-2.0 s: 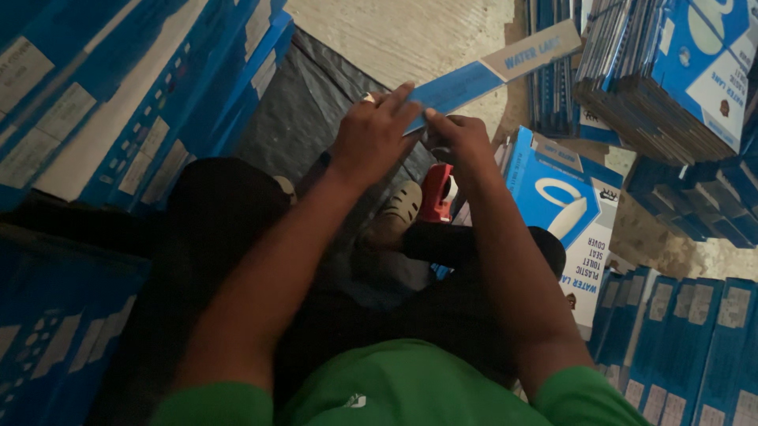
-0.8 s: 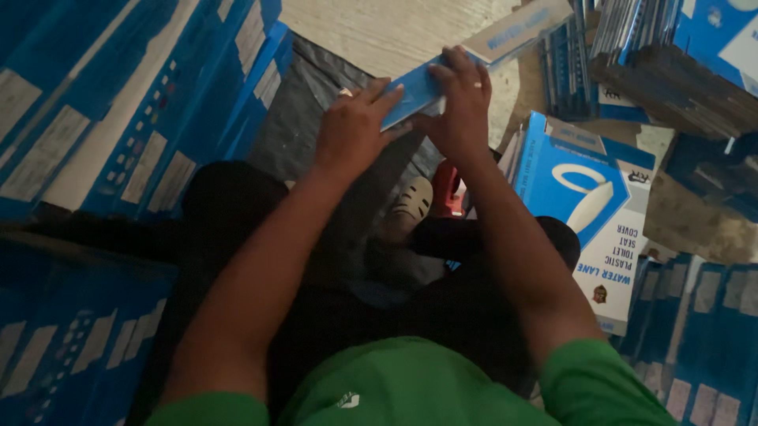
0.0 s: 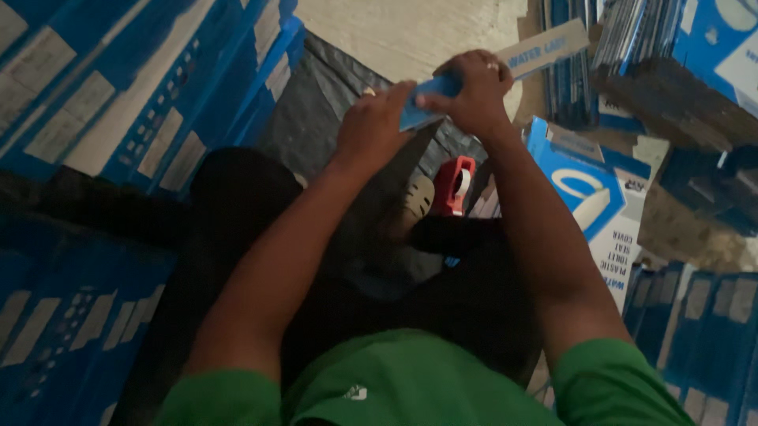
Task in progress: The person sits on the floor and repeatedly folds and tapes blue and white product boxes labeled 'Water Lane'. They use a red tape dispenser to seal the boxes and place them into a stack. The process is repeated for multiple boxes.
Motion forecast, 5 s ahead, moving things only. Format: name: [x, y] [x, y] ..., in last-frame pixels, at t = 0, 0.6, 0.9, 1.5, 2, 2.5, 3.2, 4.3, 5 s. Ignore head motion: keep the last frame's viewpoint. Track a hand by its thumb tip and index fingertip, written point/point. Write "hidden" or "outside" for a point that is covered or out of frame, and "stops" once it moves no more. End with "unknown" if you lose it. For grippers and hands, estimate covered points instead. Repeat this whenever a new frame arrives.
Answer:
blue and white Water Lane box: [474, 80] [454, 94] [453, 100] [449, 102] [471, 56] outside outside hidden hidden
blue and white Water Lane box: [592, 213] [592, 213] [592, 213] [592, 213] [592, 213] [592, 213] [592, 213] [624, 251] [620, 264]
left hand: [410, 132]/[410, 87] [407, 112]/[384, 81] [391, 114]/[384, 72] [396, 103]/[378, 61] [409, 57]/[373, 15] outside outside [322, 151]/[305, 142] [346, 157]/[324, 143]
right hand: [420, 100]/[438, 80] [482, 190]/[488, 195] [468, 213]/[471, 207] [466, 222]/[469, 213] [461, 219]/[464, 212] [465, 227]/[467, 221] [466, 223]/[467, 217] [500, 277]/[532, 285] [564, 335]/[575, 344]

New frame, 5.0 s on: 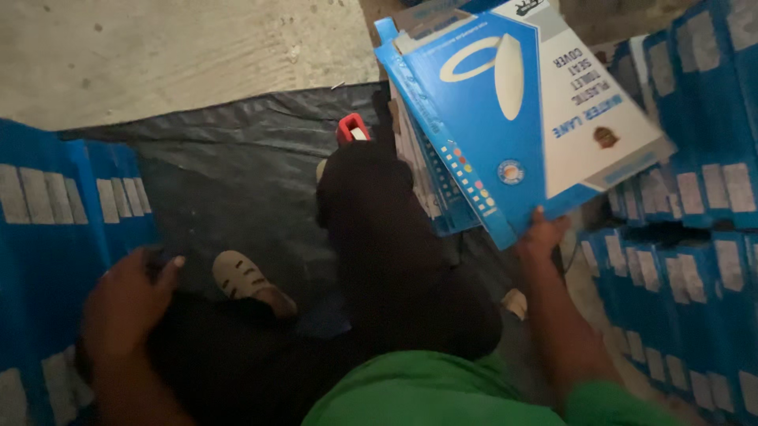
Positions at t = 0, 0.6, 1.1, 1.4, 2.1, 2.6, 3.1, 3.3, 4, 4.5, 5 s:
blue and white Water Lane box: [523, 118] [240, 193] outside [88, 143] [169, 172] [155, 219] [131, 242] [130, 248] [138, 265] [128, 280] [121, 257]
left hand: [175, 265]/[151, 266] [63, 256]/[69, 207] [5, 314]/outside [88, 252]/[72, 213] [23, 230]/[11, 209] [32, 222]/[48, 214] outside/[25, 218] [20, 225]/[27, 222] [39, 239]/[71, 218] [3, 255]/[52, 216] [99, 228]/[51, 211]
right hand: [539, 204]/[557, 202] [460, 281]/[451, 283] [390, 212]/[407, 139] [356, 2]/outside [353, 31]/[339, 28] [303, 57]/[300, 24] [213, 185]/[163, 135] [210, 193]/[164, 157] [196, 203]/[200, 188] [165, 223]/[148, 198] [142, 211]/[129, 189]

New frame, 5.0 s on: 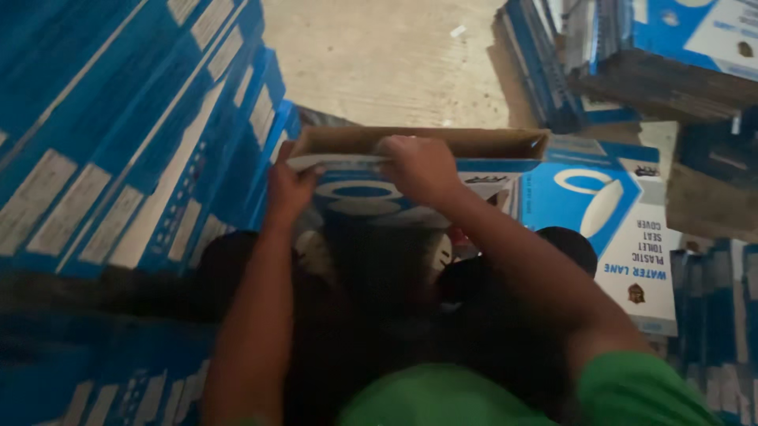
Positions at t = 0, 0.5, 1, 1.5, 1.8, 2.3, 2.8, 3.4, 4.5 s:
blue and white Water Lane box: [409, 178] [408, 177] [403, 177] [406, 161] [397, 166] [388, 178] [398, 182] [387, 184] [376, 183]
left hand: [325, 169]/[309, 146] [314, 172]/[299, 146] [311, 178]/[300, 160] [312, 157]/[275, 127] [295, 164]/[268, 134] [282, 168]/[280, 163] [300, 170]/[293, 168] [302, 165]/[271, 151] [335, 187]/[324, 149]
right hand: [387, 169]/[388, 154] [498, 184]/[504, 150] [488, 170]/[507, 138] [497, 171]/[534, 140] [491, 168]/[519, 135] [492, 156]/[489, 141] [490, 158]/[490, 158] [462, 148]/[510, 113] [398, 180]/[382, 144]

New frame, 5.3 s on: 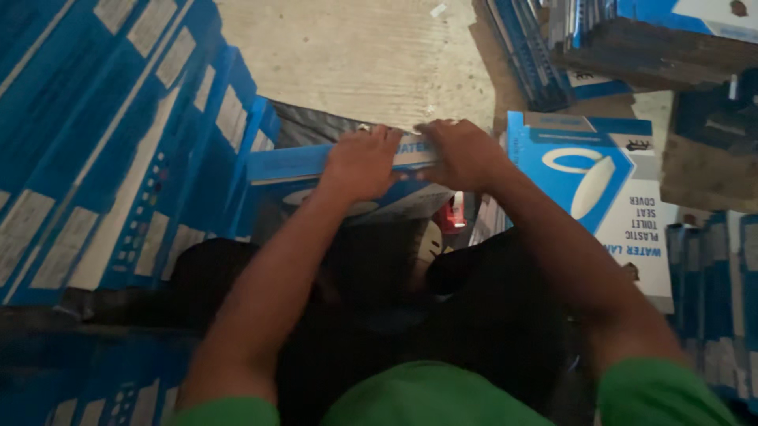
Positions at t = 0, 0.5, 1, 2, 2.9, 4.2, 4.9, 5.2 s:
blue and white Water Lane box: [385, 183] [374, 182] [361, 179] [374, 144] [394, 136] [388, 141] [367, 138] [358, 141]
left hand: [403, 180]/[394, 133] [416, 183]/[409, 127] [416, 169]/[419, 119] [403, 136]/[414, 98] [409, 128]/[421, 93] [395, 128]/[398, 109] [403, 128]/[421, 96] [402, 131]/[424, 104]
right hand: [426, 170]/[433, 121] [472, 129]/[472, 99] [448, 167]/[432, 118] [505, 221]/[510, 218] [466, 222]/[472, 224] [477, 240]/[471, 244] [503, 201]/[494, 203] [496, 123]/[492, 122]

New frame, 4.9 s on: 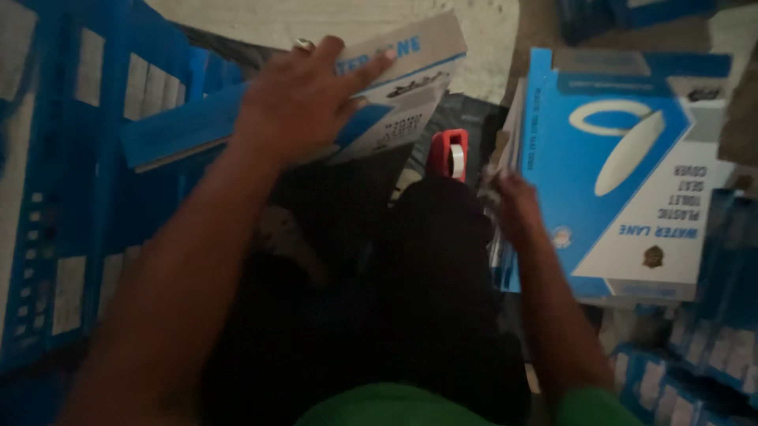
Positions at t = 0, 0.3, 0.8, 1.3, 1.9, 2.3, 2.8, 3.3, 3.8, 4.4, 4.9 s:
blue and white Water Lane box: [308, 118] [293, 126] [301, 130] [307, 129] [302, 128] [297, 131] [306, 125] [319, 115] [339, 92] [337, 101] [351, 89]
left hand: [358, 102]/[382, 53] [353, 110]/[384, 69] [352, 113]/[392, 77] [358, 113]/[393, 76] [353, 114]/[390, 82] [350, 113]/[390, 83] [362, 121]/[392, 82] [307, 137]/[309, 58] [330, 120]/[328, 53] [324, 99]/[323, 46] [331, 104]/[328, 49]
right hand: [501, 176]/[491, 176] [489, 95]/[485, 92] [449, 79]/[448, 84] [444, 80]/[443, 88] [450, 109]/[477, 36] [433, 107]/[450, 28] [455, 32]/[456, 30] [413, 89]/[403, 25] [384, 82]/[351, 28] [470, 91]/[476, 64] [462, 191]/[473, 184]

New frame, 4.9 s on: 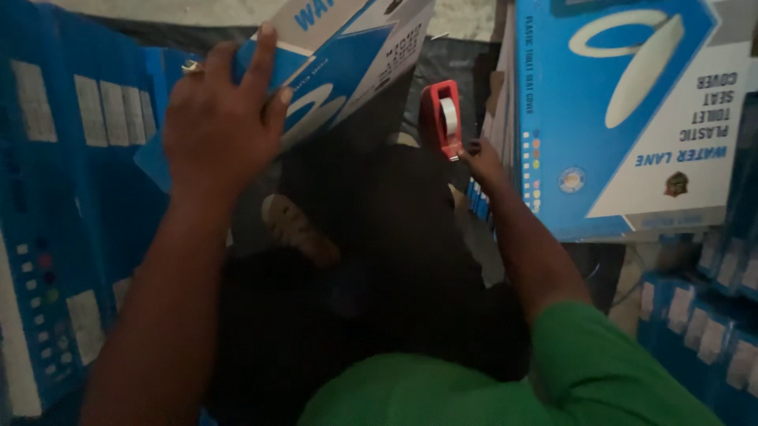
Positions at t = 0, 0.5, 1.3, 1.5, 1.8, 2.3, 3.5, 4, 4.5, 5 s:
blue and white Water Lane box: [302, 77] [307, 81] [302, 91] [302, 96] [296, 101] [293, 108] [290, 81] [282, 92] [288, 93] [299, 83]
left hand: [284, 98]/[262, 35] [286, 98]/[266, 41] [282, 92]/[265, 36] [285, 93]/[265, 40] [268, 96]/[257, 53] [264, 102]/[245, 96] [273, 103]/[260, 40] [277, 120]/[261, 59] [283, 117]/[286, 61] [284, 124]/[284, 71]
right hand: [458, 154]/[469, 144] [453, 144]/[461, 147] [455, 146]/[461, 151] [454, 145]/[453, 145] [461, 158]/[461, 157] [460, 168]/[464, 168] [493, 90]/[492, 86] [328, 84]/[334, 86] [323, 84]/[331, 91] [335, 78]/[353, 81]

